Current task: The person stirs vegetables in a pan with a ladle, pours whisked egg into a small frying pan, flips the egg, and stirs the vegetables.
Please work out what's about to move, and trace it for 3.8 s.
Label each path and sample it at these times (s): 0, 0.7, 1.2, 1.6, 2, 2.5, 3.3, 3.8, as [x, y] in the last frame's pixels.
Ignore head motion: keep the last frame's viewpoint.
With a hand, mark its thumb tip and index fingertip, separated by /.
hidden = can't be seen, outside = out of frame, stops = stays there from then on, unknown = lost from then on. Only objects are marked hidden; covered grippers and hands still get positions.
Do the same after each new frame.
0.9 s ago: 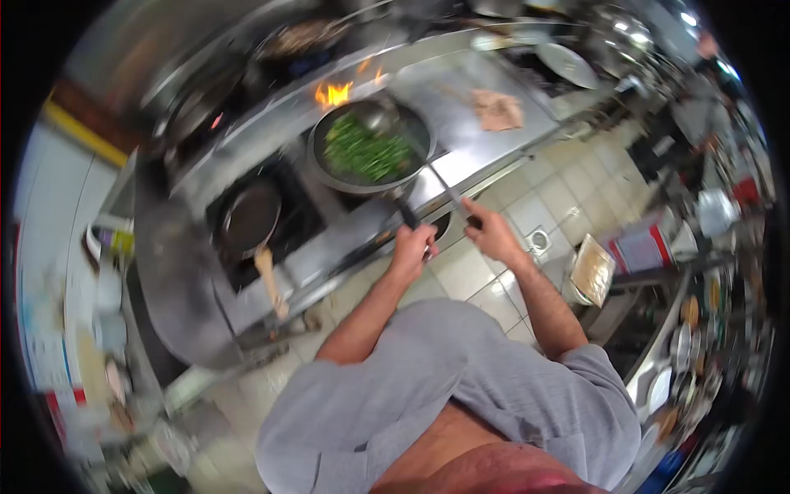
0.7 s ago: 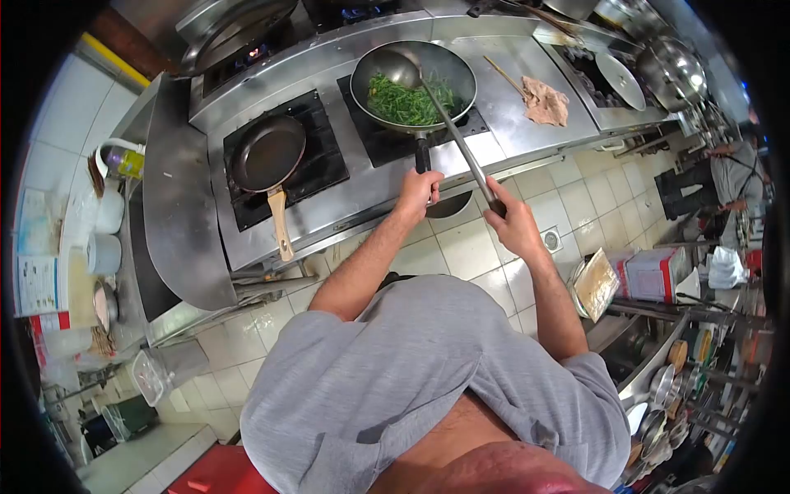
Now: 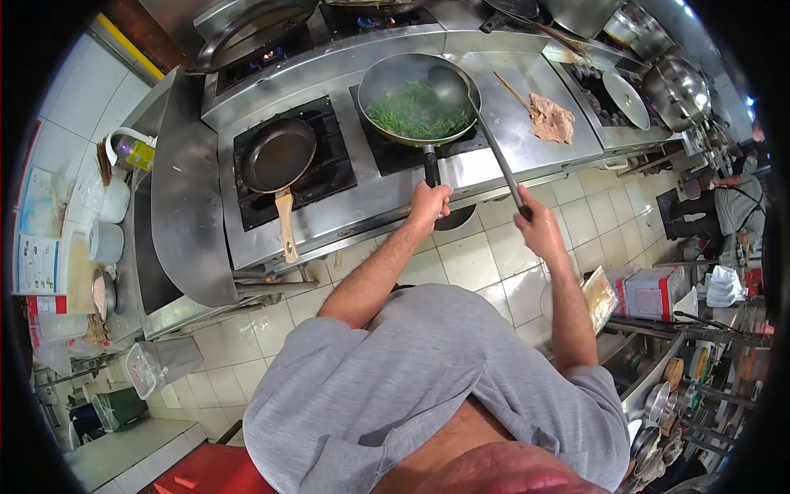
long metal ladle: [486, 132] [438, 137] [463, 130] [447, 145] [436, 130] [452, 127] [453, 135] [463, 127]
left hand: [452, 189]/[446, 193] [449, 188]/[445, 194] [390, 242]/[390, 254] [348, 298]/[348, 306] [377, 268]/[375, 271] [361, 286]/[358, 294] [367, 274]/[365, 279] [363, 283]/[360, 290]
right hand: [519, 220]/[520, 190] [480, 219]/[480, 188] [491, 210]/[494, 179] [499, 230]/[498, 200] [462, 205]/[464, 176] [492, 202]/[492, 173] [503, 220]/[495, 187] [519, 201]/[502, 173]

